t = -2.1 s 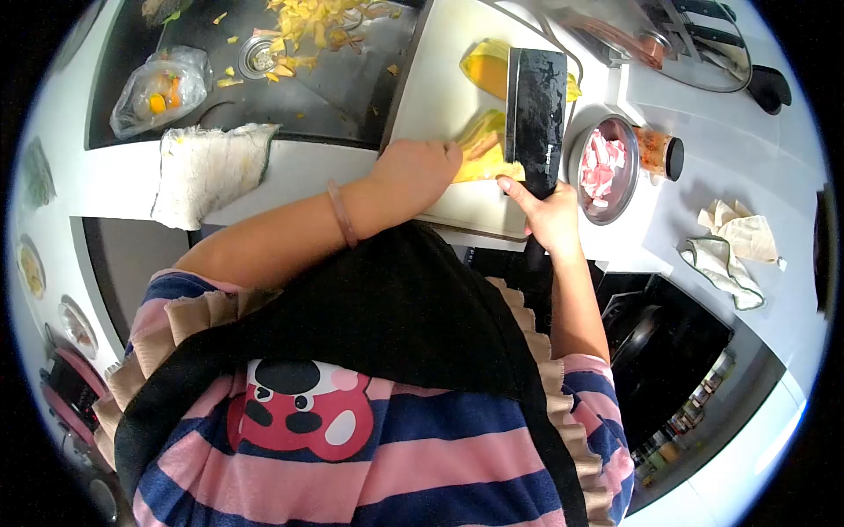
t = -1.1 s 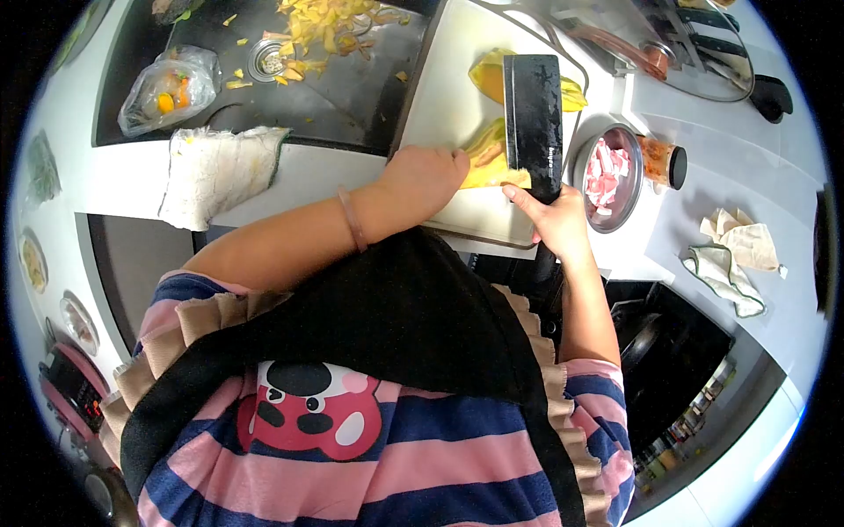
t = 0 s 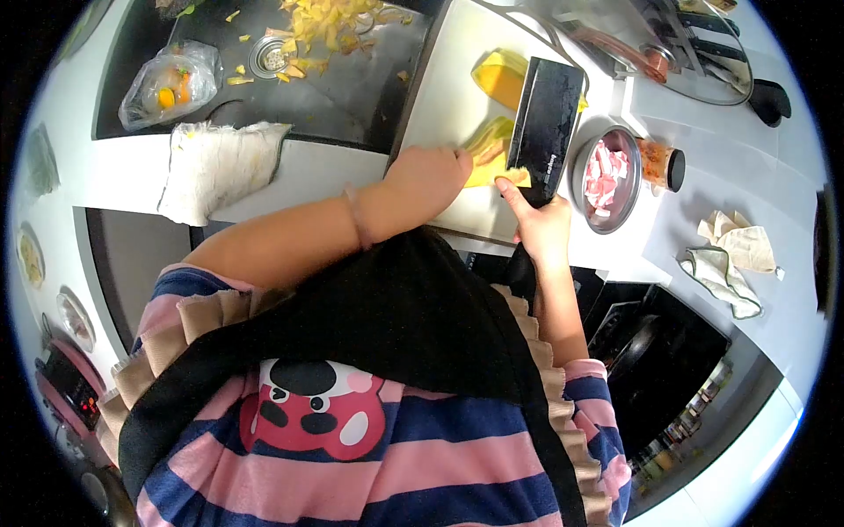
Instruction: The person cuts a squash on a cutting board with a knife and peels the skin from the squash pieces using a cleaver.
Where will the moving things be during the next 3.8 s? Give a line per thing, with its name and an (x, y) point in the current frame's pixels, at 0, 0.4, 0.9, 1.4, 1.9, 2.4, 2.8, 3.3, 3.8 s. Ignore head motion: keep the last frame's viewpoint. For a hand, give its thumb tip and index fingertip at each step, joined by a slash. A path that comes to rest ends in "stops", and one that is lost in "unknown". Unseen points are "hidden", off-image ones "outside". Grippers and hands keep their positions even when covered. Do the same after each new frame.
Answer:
black cleaver: (545, 137) (516, 140) (546, 136) (545, 136) (552, 142) (571, 71) (455, 23) (599, 115) (579, 128)
yellow-green squash piece: (485, 155) (478, 156) (484, 155) (484, 154) (486, 150) (484, 149) (465, 150) (487, 176) (470, 193)
strip of squash peel: (516, 177) (504, 180) (515, 176) (514, 174) (515, 174) (522, 109) hidden hidden hidden
left hand: (446, 178)/(448, 166) (443, 174)/(444, 164) (446, 175)/(447, 164) (446, 175)/(447, 164) (451, 180)/(452, 165) (449, 176)/(448, 165) (441, 180)/(447, 161) (451, 163)/(478, 150) (502, 209)/(508, 174)
right hand: (501, 181)/(510, 194) (496, 186)/(524, 190) (494, 185)/(503, 191) (493, 182)/(501, 200) (493, 180)/(497, 193) (493, 126)/(510, 126) (413, 81)/(440, 75) (537, 168)/(545, 173) (513, 189)/(527, 184)

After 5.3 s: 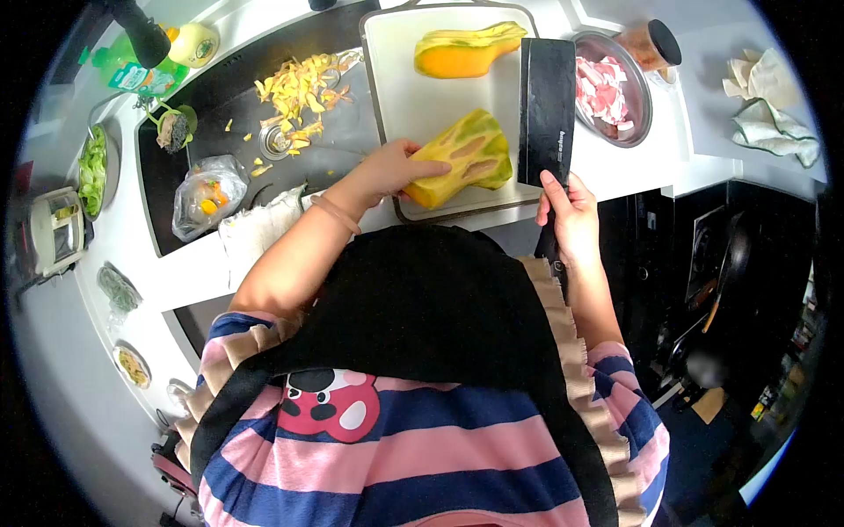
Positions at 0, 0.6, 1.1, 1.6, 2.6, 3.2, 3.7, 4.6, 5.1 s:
black cleaver: (547, 121) (538, 124) (494, 116) (477, 129) (478, 129) (468, 126) (461, 127) (476, 146) (470, 140)
yellow-green squash piece: (459, 159) (467, 133) stops
left hand: (448, 168)/(425, 163) (439, 111)/(420, 86) (380, 68)/(377, 52) (474, 24)/outside (465, 56)/(463, 29) (447, 59)/(445, 28) (443, 57)/(443, 27) (466, 70)/(465, 36) (460, 67)/(457, 37)
right hand: (544, 174)/(542, 188) (562, 184)/(562, 186) (553, 152)/(559, 149) (530, 149)/(541, 146) (533, 145)/(538, 140) (532, 143)/(532, 141) (530, 142)/(528, 137) (515, 147)/(518, 147) (515, 149)/(519, 147)

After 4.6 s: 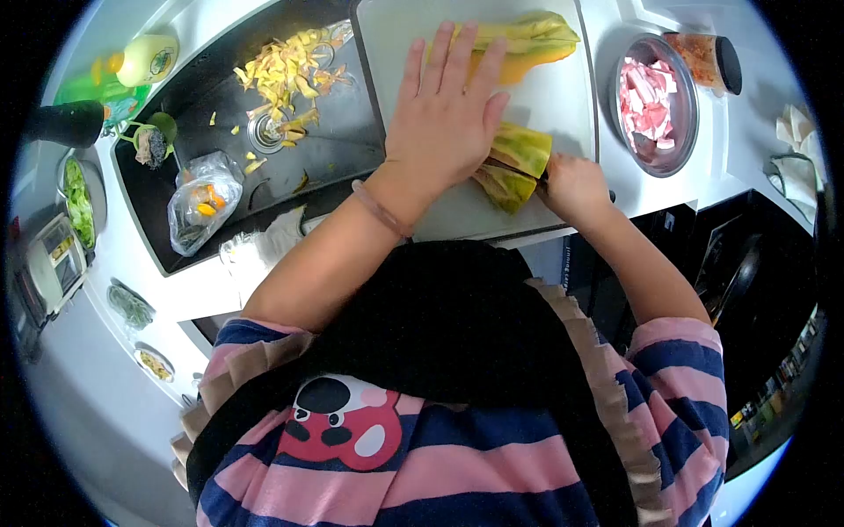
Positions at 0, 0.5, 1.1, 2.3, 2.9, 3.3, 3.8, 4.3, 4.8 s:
black cleaver: (498, 163) (492, 154) (519, 145) (125, 232) (28, 266) (28, 292) (34, 292) (45, 274) (55, 271)
yellow-green squash piece: (501, 169) (501, 169) (485, 173) (236, 249) (205, 272) (217, 261) (211, 281) (216, 290) (219, 288)
left hand: (499, 98)/(501, 48) (489, 90)/(489, 46) (453, 175)/(456, 146) (266, 314)/(251, 253) (232, 343)/(196, 266) (246, 332)/(208, 263) (241, 351)/(197, 281) (233, 366)/(205, 289) (238, 357)/(206, 295)
right hand: (544, 171)/(547, 168) (543, 172)/(548, 167) (564, 197)/(578, 201) (250, 311)/(284, 292) (192, 318)/(234, 294) (198, 336)/(242, 309) (204, 335)/(255, 313) (227, 319)/(251, 296) (235, 319)/(250, 290)

